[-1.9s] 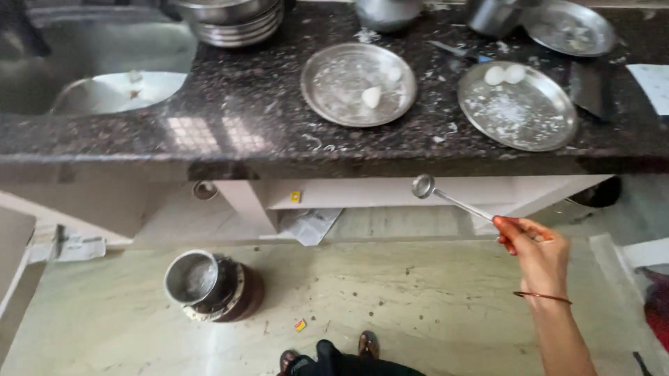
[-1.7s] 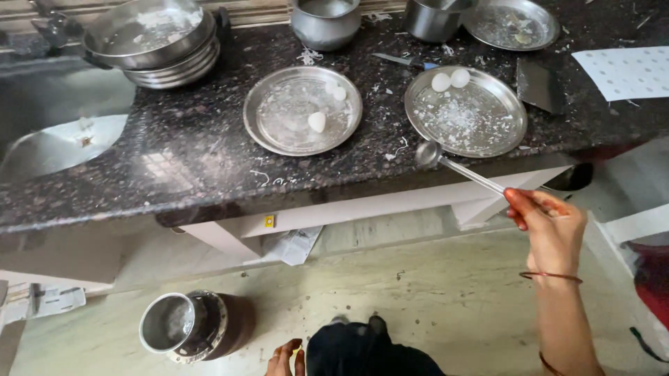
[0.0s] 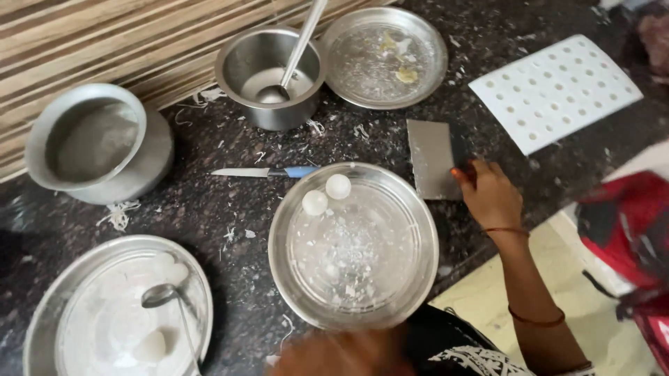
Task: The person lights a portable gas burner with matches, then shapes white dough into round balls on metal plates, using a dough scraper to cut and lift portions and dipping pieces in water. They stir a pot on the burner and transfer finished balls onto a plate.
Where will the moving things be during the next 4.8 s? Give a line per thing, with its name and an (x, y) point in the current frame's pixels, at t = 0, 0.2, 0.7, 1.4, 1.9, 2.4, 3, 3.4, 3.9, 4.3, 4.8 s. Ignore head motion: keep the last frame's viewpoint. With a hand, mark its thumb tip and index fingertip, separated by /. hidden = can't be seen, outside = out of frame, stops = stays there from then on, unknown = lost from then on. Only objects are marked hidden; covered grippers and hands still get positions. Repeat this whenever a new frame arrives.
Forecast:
steel dough scraper with dark handle: (439, 160) (445, 167) (457, 187) (492, 174) (480, 188) (462, 197) (478, 210) (443, 229) (404, 239) (410, 235) (434, 235)
round white dough piece: (338, 187) (338, 187) (338, 187) (349, 220) (352, 245) (355, 274) (313, 300) (313, 300) (313, 300) (310, 298) (307, 295)
right hand: (453, 171)/(468, 165) (450, 174)/(469, 160) (470, 183)/(479, 165) (506, 170)/(508, 155) (496, 180)/(490, 158) (477, 190)/(474, 171) (503, 206)/(507, 197) (467, 228)/(464, 210) (429, 235)/(427, 213) (435, 231)/(436, 208) (457, 232)/(460, 211)

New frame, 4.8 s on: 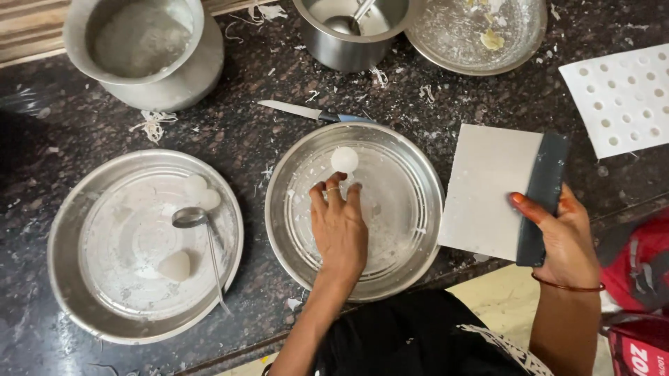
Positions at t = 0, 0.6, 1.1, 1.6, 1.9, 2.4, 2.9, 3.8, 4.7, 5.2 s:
steel dough scraper with dark handle: (502, 194) (426, 186) (357, 180) (347, 176) (403, 146) (382, 183) (392, 189) (382, 191) (404, 183) (459, 176)
round white dough piece: (352, 227) (346, 223) (342, 220) (340, 218) (342, 216) (341, 222) stops
left hand: (346, 214)/(357, 186) (349, 237)/(347, 211) (336, 236)/(343, 212) (337, 232)/(341, 212) (337, 231)/(341, 211) (343, 233)/(341, 211) (342, 235)/(340, 215) stops
right hand: (516, 198)/(525, 177) (430, 196)/(456, 155) (379, 189)/(395, 124) (375, 191)/(391, 127) (401, 176)/(451, 120) (381, 206)/(416, 180) (388, 215)/(447, 176) (383, 219)/(447, 181) (405, 208)/(471, 177) (422, 208)/(502, 179)

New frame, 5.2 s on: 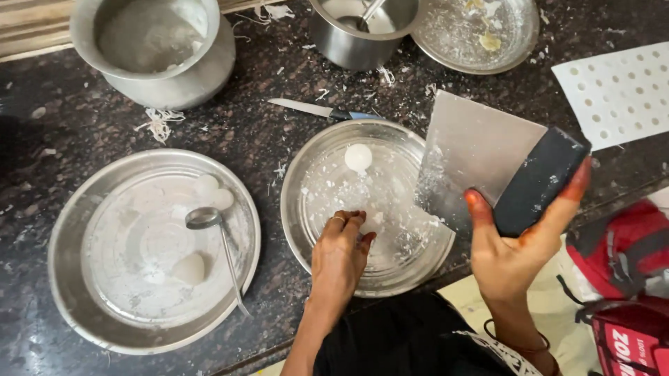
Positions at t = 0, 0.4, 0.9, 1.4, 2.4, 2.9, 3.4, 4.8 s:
steel dough scraper with dark handle: (493, 167) (471, 168) (409, 189) (379, 192) (346, 202) (420, 191) (411, 205) (401, 221)
left hand: (369, 236)/(363, 215) (370, 236)/(365, 217) (369, 236)/(364, 215) (368, 231)/(362, 212) (362, 240)/(363, 230) (370, 236)/(365, 220) (369, 237)/(360, 219) (411, 175)/(398, 174)
right hand: (456, 200)/(537, 167) (442, 198)/(512, 167) (428, 206)/(460, 143) (401, 216)/(404, 152) (385, 220)/(355, 194) (424, 207)/(436, 134) (419, 227)/(443, 196) (396, 227)/(411, 198)

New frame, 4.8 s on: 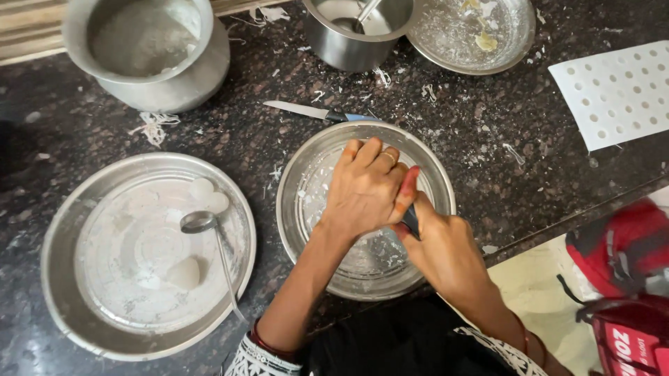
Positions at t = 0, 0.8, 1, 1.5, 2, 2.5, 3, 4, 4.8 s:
steel dough scraper with dark handle: (402, 221) (404, 218) (403, 209) (448, 190) (450, 200) (419, 199) (398, 205) (439, 191) (407, 198)
left hand: (413, 176)/(399, 175) (400, 183)/(399, 186) (398, 185)/(399, 175) (375, 241)/(370, 209) (372, 225)/(365, 207) (366, 236)/(358, 222) (368, 238)/(353, 218) (372, 241)/(350, 226) (368, 240)/(347, 225)
right hand: (397, 228)/(412, 199) (402, 232)/(409, 215) (399, 223)/(408, 212) (456, 214)/(469, 203) (459, 222)/(477, 215) (430, 219)/(465, 169) (412, 226)/(434, 181) (445, 217)/(496, 177) (424, 222)/(459, 185)

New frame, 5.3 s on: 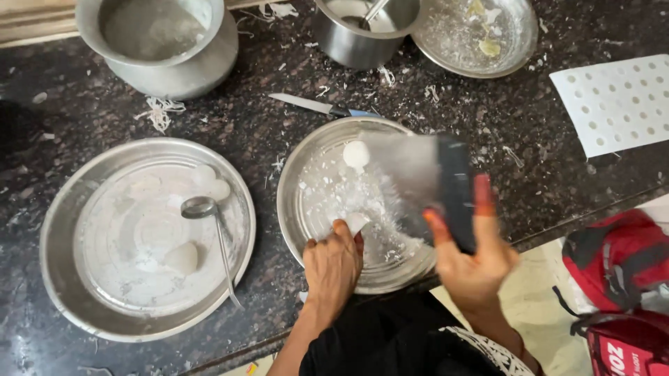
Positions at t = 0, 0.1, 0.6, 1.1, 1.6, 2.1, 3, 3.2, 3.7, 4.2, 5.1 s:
steel dough scraper with dark handle: (420, 188) (420, 192) (374, 196) (442, 180) (431, 189) (426, 196) (373, 183) (369, 180) (379, 180) (365, 189) (385, 187)
left hand: (357, 234)/(336, 225) (357, 233)/(336, 226) (353, 228)/(335, 238) (369, 221)/(344, 239) (352, 226)/(350, 208) (358, 245)/(347, 221) (360, 237)/(344, 214) (361, 238)/(346, 216) (361, 236)/(351, 220) stops
right hand: (425, 216)/(467, 180) (424, 217)/(473, 185) (397, 219)/(428, 184) (449, 202)/(504, 161) (438, 212)/(486, 171) (435, 216)/(480, 178) (384, 206)/(405, 165) (383, 212)/(399, 179) (396, 210)/(413, 165) (387, 209)/(396, 174) (405, 215)/(421, 182)

